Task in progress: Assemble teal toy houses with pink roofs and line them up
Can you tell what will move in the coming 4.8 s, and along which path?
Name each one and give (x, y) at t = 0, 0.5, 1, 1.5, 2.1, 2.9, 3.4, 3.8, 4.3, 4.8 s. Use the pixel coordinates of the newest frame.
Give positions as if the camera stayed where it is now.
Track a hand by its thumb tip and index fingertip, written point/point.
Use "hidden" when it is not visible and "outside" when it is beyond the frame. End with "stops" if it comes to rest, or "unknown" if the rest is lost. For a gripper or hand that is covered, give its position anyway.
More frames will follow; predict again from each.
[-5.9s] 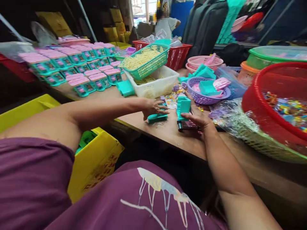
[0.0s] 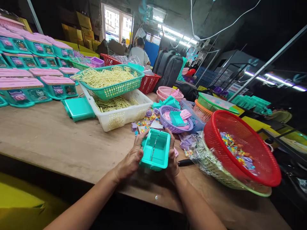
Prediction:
teal toy house half: hidden (158, 155) (157, 157) (161, 159) (157, 149) (158, 155) (159, 152) (141, 155) (142, 149) (142, 150)
teal toy house half: (149, 149) (145, 155) (147, 157) (155, 159) (154, 162) (150, 163) (157, 162) (135, 148) (138, 150) (139, 151)
left hand: (142, 149)/(149, 132) (147, 144)/(149, 137) (157, 165)/(156, 144) (154, 166)/(158, 149) (158, 164)/(151, 141) (158, 165)/(151, 144) (158, 164)/(155, 142) (142, 166)/(137, 138) (149, 159)/(143, 138) (146, 159)/(146, 143)

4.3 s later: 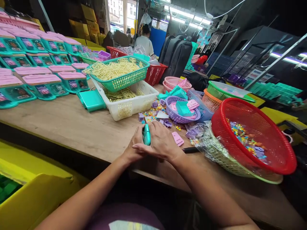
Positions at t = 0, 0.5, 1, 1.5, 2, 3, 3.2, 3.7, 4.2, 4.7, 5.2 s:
teal toy house half: (148, 135) (144, 130) (156, 140) (162, 139) (142, 137) (142, 131) (146, 132) (145, 130) (142, 130) (142, 129) (145, 130)
teal toy house half: (144, 135) (143, 133) (147, 143) (156, 141) (138, 149) (143, 140) (146, 141) (146, 139) (141, 139) (140, 140) (146, 139)
small black-handled hammer: (187, 151) (187, 151) (187, 151) (187, 151) (187, 151) (178, 151) (179, 147) (180, 132) (167, 138) (163, 142) (174, 132)
left hand: (154, 145)/(149, 126) (152, 144)/(152, 130) (156, 153)/(152, 125) (154, 152)/(158, 133) (132, 119)/(144, 122) (138, 120)/(133, 128) (142, 121)/(139, 126) stops
right hand: (133, 149)/(145, 126) (134, 139)/(144, 130) (146, 152)/(153, 127) (158, 127)/(157, 127) (140, 141)/(153, 122) (180, 154)/(177, 147) (179, 148)/(176, 144) (179, 140)/(174, 130) (165, 140)/(158, 129) (158, 142)/(151, 134) (171, 128)/(168, 121)

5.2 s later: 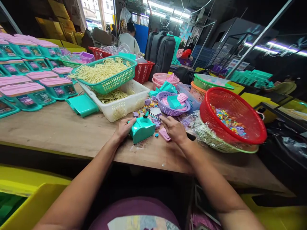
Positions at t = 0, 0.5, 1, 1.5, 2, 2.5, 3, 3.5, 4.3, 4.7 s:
teal toy house half: (141, 125) (141, 125) (140, 124) (140, 125) (141, 126) (147, 130) stops
small black-handled hammer: (168, 124) (173, 118) (159, 129) (196, 153) (195, 159) (192, 155) stops
left hand: (137, 119)/(136, 125) (131, 126)/(136, 119) (133, 136)/(138, 126) (137, 123)/(139, 125) (141, 137)/(143, 128) (157, 117)/(157, 117) (141, 116)/(141, 117) (149, 114)/(147, 117) (155, 112)/(147, 113) (140, 121)/(137, 123)
right hand: (164, 121)/(161, 115) (170, 121)/(168, 113) (153, 130)/(148, 122) (194, 154)/(189, 146) (169, 145)/(167, 137) (164, 124)/(166, 121) (168, 138)/(169, 123) (173, 120)/(170, 119) (166, 119)/(164, 117) (152, 119)/(150, 115)

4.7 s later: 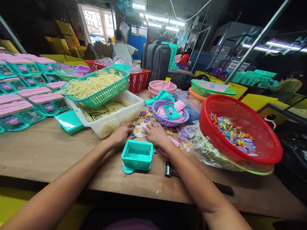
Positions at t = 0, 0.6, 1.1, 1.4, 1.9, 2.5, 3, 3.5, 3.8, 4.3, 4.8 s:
teal toy house half: (138, 149) (138, 149) (138, 149) (138, 149) (138, 149) (137, 150) (138, 148) (137, 146) (135, 146) (134, 144) (133, 144)
teal toy house half: (137, 162) (137, 162) (137, 162) (137, 162) (137, 162) (137, 166) (141, 166) (140, 162) (136, 160) (128, 163) (125, 162)
tiny purple plastic piece: hidden hidden hidden hidden hidden hidden hidden hidden (150, 143) (135, 153) (136, 151)
white paper scrap: (151, 126) (151, 130) (151, 134) (149, 136) stops
left hand: (134, 137)/(131, 138) (126, 131)/(126, 134) (129, 130)/(125, 133) (131, 132)/(127, 134) (133, 135)/(130, 135) (132, 164)/(127, 165) (137, 151)/(130, 161) (127, 144)/(122, 157) (126, 142)/(122, 156) (126, 144)/(126, 155) (127, 145)/(128, 156)
right hand: (147, 133)/(145, 128) (144, 127)/(143, 121) (153, 139)/(152, 131) (164, 132)/(164, 128) (165, 134)/(166, 132) (171, 134)/(169, 132) (166, 135)/(167, 134) (165, 138)/(167, 136) (151, 141)/(152, 136) (135, 154)/(135, 154) (135, 152)/(138, 154)

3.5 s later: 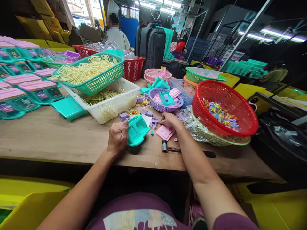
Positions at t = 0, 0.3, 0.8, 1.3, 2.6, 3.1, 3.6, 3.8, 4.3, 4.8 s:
teal toy house half: (136, 127) (134, 126) (133, 125) (132, 124) (110, 132) (106, 129) (114, 126) (118, 121) (120, 121) (121, 121)
teal toy house half: (140, 135) (138, 134) (134, 137) (133, 137) (118, 139) (114, 138) (122, 132) (124, 126) (126, 124) (126, 125)
purple plastic block: hidden hidden hidden hidden hidden hidden (115, 167) (117, 172) (125, 154) (133, 142)
tiny purple plastic piece: hidden (148, 122) (135, 132) (135, 131) (115, 143) (106, 137) hidden hidden hidden hidden
left hand: (127, 123)/(123, 135) (126, 122)/(123, 134) (126, 123)/(126, 134) (127, 124)/(128, 135) (110, 136)/(108, 146) (98, 131)/(95, 143) (118, 131)/(115, 141) (126, 129)/(123, 137) (128, 127)/(126, 135) (128, 128)/(126, 135)
right hand: (161, 122)/(163, 121) (148, 120)/(149, 117) (134, 133)/(135, 133) (134, 131)/(137, 133) (140, 126)/(144, 118) (128, 120)/(129, 120) (122, 161)/(129, 146) (118, 170)/(122, 156) (129, 152)/(126, 151) (141, 145)/(140, 138)

